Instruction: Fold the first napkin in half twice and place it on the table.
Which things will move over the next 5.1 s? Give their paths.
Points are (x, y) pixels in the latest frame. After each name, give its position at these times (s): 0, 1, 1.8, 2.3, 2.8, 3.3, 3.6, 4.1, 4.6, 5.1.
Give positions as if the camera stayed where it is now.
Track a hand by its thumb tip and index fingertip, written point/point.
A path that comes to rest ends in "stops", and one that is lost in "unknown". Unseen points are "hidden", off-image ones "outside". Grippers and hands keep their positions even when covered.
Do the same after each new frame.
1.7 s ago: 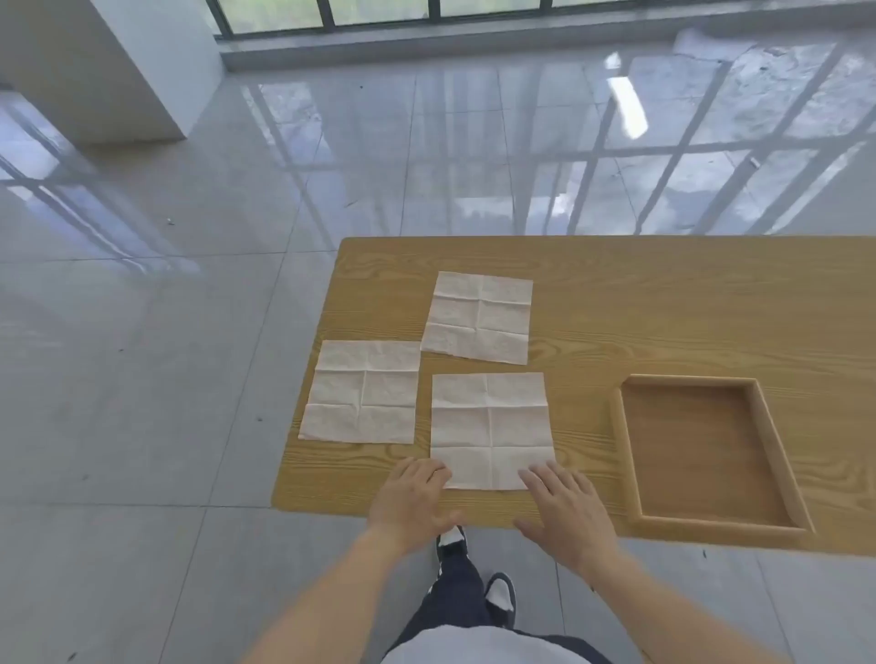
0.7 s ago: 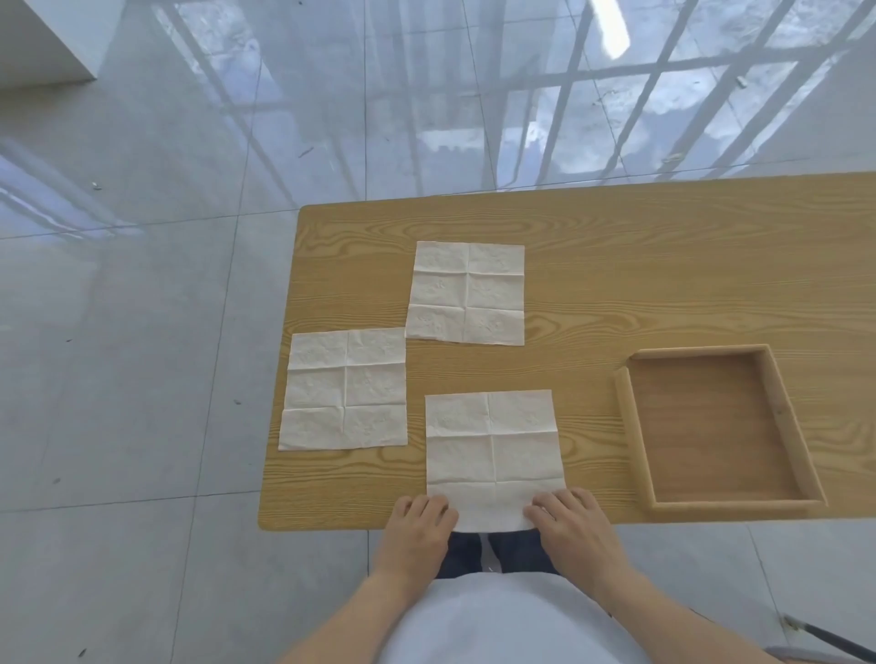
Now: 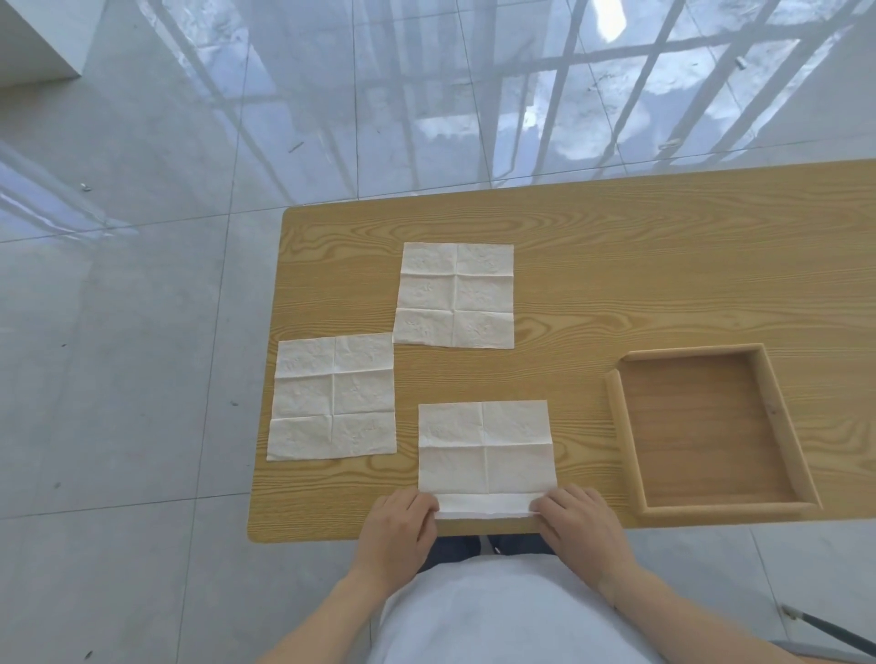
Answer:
white paper napkin: (486, 463) (485, 444) (485, 444) (485, 449) (490, 445) (490, 438) (485, 456) (480, 447) (482, 431) (483, 430)
left hand: (429, 515)/(433, 517) (425, 459)/(425, 448) (435, 465)/(432, 445) (436, 449)/(435, 448) (433, 450)/(435, 449) (432, 457)/(434, 453) (421, 491)/(428, 483) (414, 469)/(421, 465) (419, 461)/(427, 451) (483, 446)/(471, 411)
right hand: (548, 529)/(542, 523) (543, 452)/(538, 448) (540, 471)/(535, 450) (531, 445)/(527, 437) (545, 441)/(542, 442) (553, 444)/(548, 443) (554, 477)/(547, 472) (557, 460)/(546, 450) (574, 445)/(549, 428) (492, 450)/(491, 412)

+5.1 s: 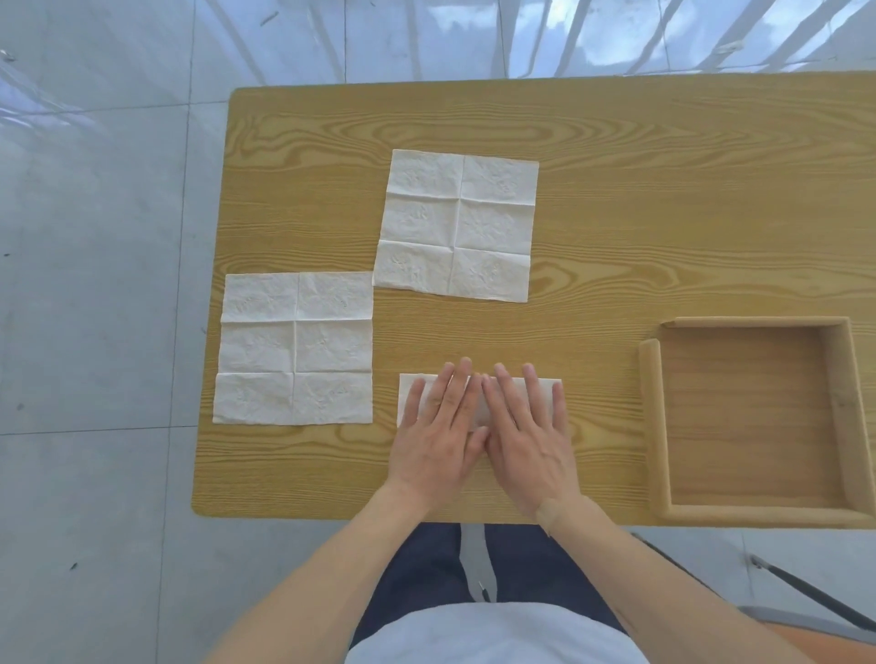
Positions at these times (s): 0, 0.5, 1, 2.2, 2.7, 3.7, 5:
white paper napkin: (480, 401) (481, 404) (480, 404) (501, 400) (507, 401) (494, 378) (494, 378)
left hand: (480, 423)/(468, 377) (450, 420)/(429, 370) (429, 409)/(411, 356) (470, 401)/(466, 385) (534, 410)/(524, 388) (470, 438)/(471, 406) (462, 434)/(447, 394)
right hand: (491, 426)/(493, 379) (524, 418)/(545, 372) (547, 439)/(580, 390) (546, 447)/(580, 396) (545, 445)/(579, 395) (534, 449)/(557, 399) (512, 442)/(506, 404)

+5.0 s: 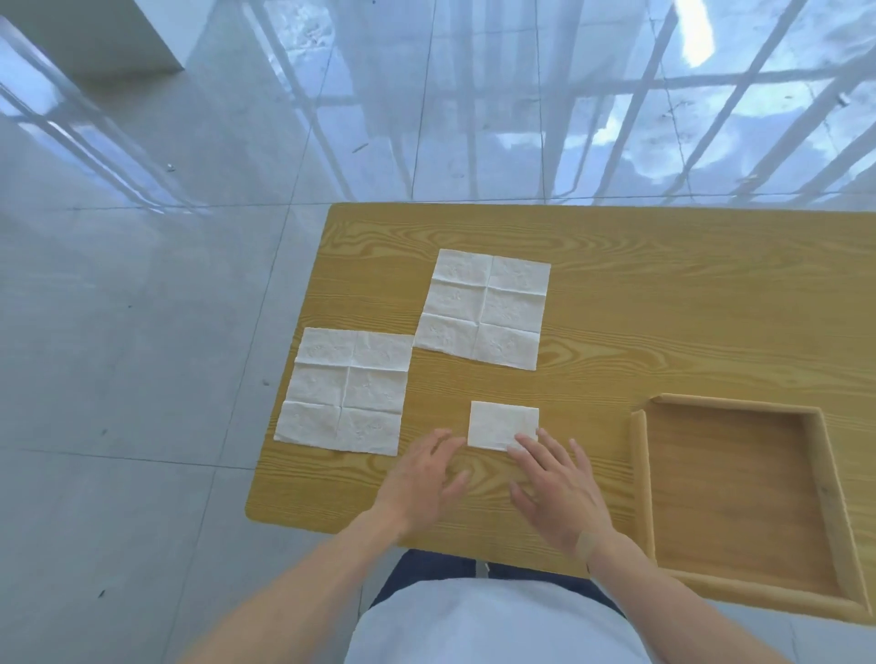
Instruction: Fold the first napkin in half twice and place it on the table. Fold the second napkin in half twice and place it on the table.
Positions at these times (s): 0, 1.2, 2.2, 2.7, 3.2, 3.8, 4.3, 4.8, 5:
white paper napkin: (346, 389) (343, 392) (335, 466) (329, 456) (333, 444) stops
left hand: (469, 470)/(461, 438) (292, 488)/(301, 434) (265, 521)/(269, 524) (265, 492)/(269, 491) (278, 449)/(284, 444) (284, 443)/(286, 431) (289, 451)/(290, 435) (287, 444)/(283, 442) (285, 443)/(283, 441)
right hand: (511, 484)/(509, 453) (338, 501)/(357, 441) (385, 548)/(365, 538) (369, 521)/(364, 511) (371, 463)/(373, 465) (389, 457)/(395, 451) (385, 471)/(387, 450) (381, 464)/(381, 459) (382, 465)/(380, 461)

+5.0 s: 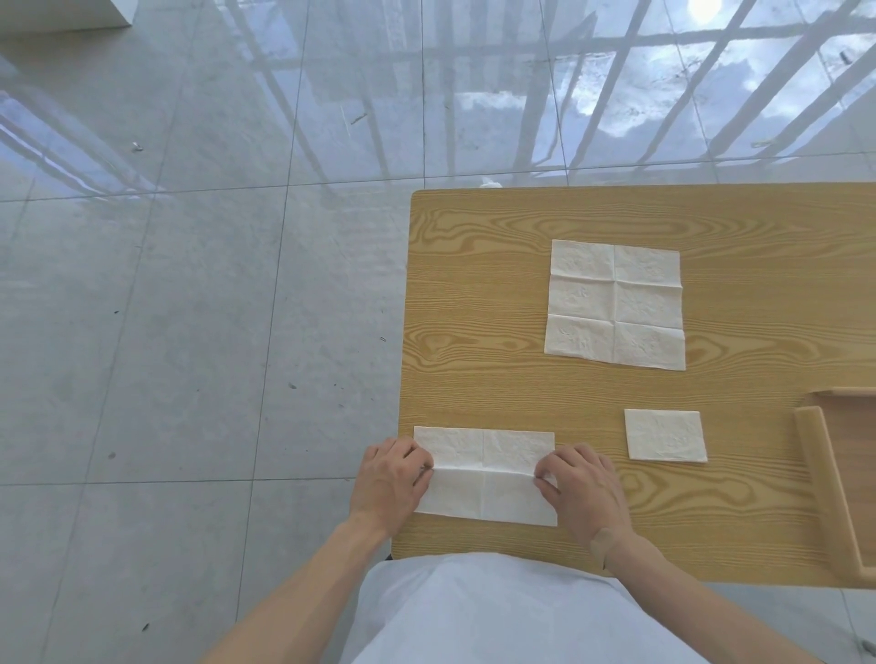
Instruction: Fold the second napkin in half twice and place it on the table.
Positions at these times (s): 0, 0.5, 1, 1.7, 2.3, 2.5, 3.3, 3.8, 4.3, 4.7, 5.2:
white paper napkin: (485, 472) (492, 441) (492, 453) (488, 458) (487, 458) (489, 458) (489, 458) (511, 456) (529, 457) (528, 458) (521, 458)
left hand: (425, 474)/(425, 473) (428, 437)/(428, 437) (426, 471)/(428, 470) (488, 483)/(475, 433) (455, 473)/(439, 427) (448, 472)/(432, 424) (435, 452)/(429, 441) (476, 443)/(467, 441) (548, 464)/(535, 449) (545, 456)/(533, 445) (497, 450)/(487, 423)
right hand: (540, 488)/(541, 485) (551, 453)/(555, 450) (552, 489)/(554, 486) (495, 491)/(507, 441) (521, 478)/(541, 434) (538, 479)/(560, 436) (562, 493)/(586, 452) (561, 495)/(585, 450) (561, 494)/(586, 450) (562, 494)/(587, 449) (554, 488)/(580, 450)

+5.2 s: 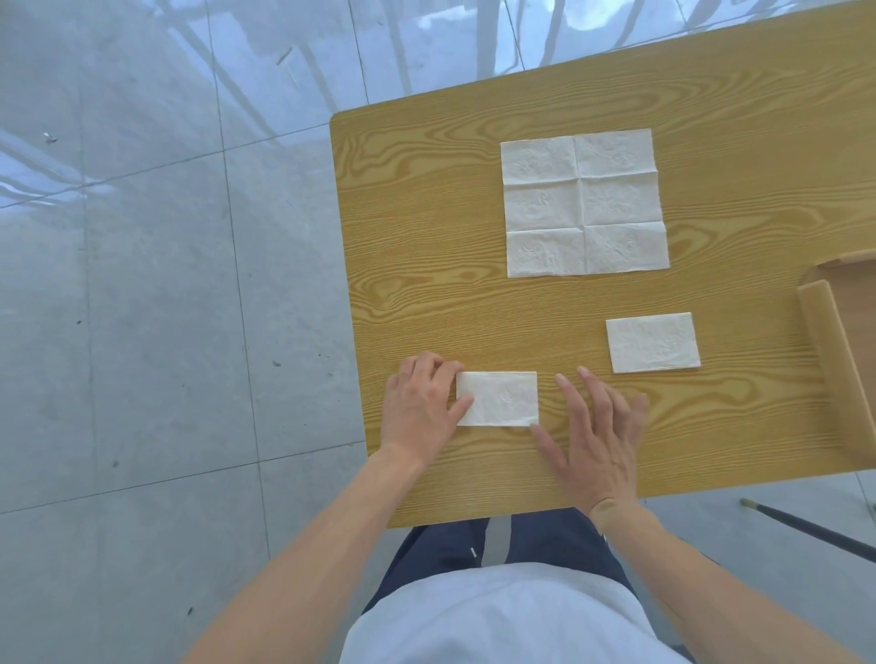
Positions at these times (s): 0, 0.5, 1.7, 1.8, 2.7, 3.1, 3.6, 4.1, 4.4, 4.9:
white paper napkin: (497, 398) (489, 401) (588, 384) (613, 378) (652, 348) stops
left hand: (469, 395)/(455, 367) (466, 391)/(459, 374) (548, 372)/(545, 372) (569, 366)/(565, 368) (618, 342)/(617, 345) (612, 344)/(612, 344) (615, 343)/(614, 341) (617, 339)/(610, 340) stops
right hand: (537, 424)/(560, 378) (498, 413)/(511, 376) (632, 377)/(635, 375) (659, 377)/(658, 367) (701, 345)/(704, 345) (697, 340)/(700, 339) (701, 338)/(704, 334) stops

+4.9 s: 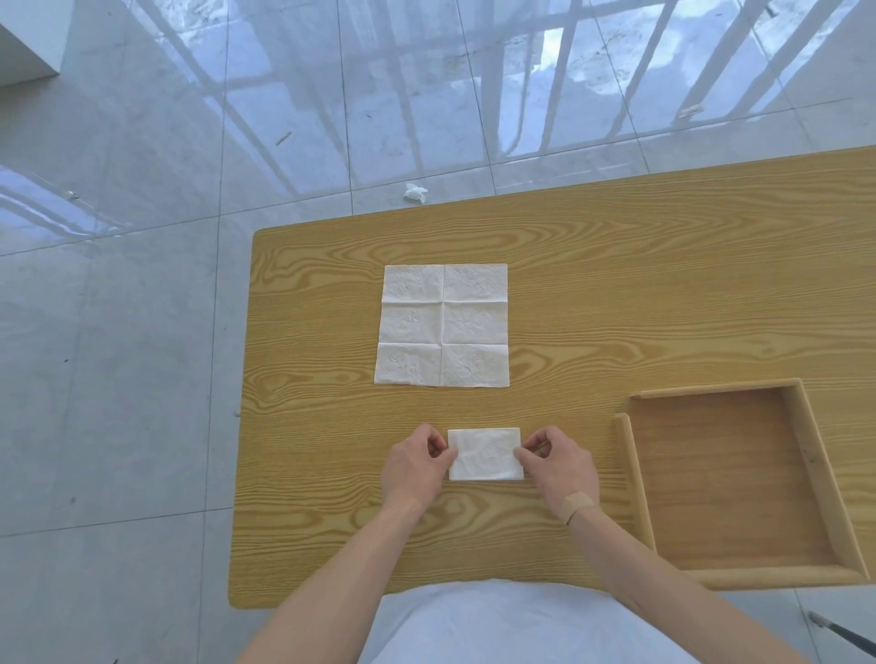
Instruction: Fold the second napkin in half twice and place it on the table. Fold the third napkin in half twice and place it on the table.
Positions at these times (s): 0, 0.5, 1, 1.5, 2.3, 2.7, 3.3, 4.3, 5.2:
white paper napkin: (443, 323) (443, 323) (443, 323) (446, 333) (443, 355) (446, 339) (448, 336) (449, 341) (442, 351)
left hand: (453, 446)/(444, 452) (427, 442)/(423, 441) (380, 387)/(380, 370) (385, 387)/(382, 385) (388, 379)/(384, 384) (387, 363)/(383, 368) (391, 340)/(390, 335) (398, 332)/(397, 329) (377, 360)/(379, 357)
right hand: (519, 451)/(524, 452) (519, 426)/(524, 425) (503, 394)/(501, 373) (505, 394)/(507, 394) (479, 412)/(489, 385) (493, 375)/(493, 374) (496, 351)/(497, 353) (499, 353)/(500, 351) (502, 372)/(499, 368)

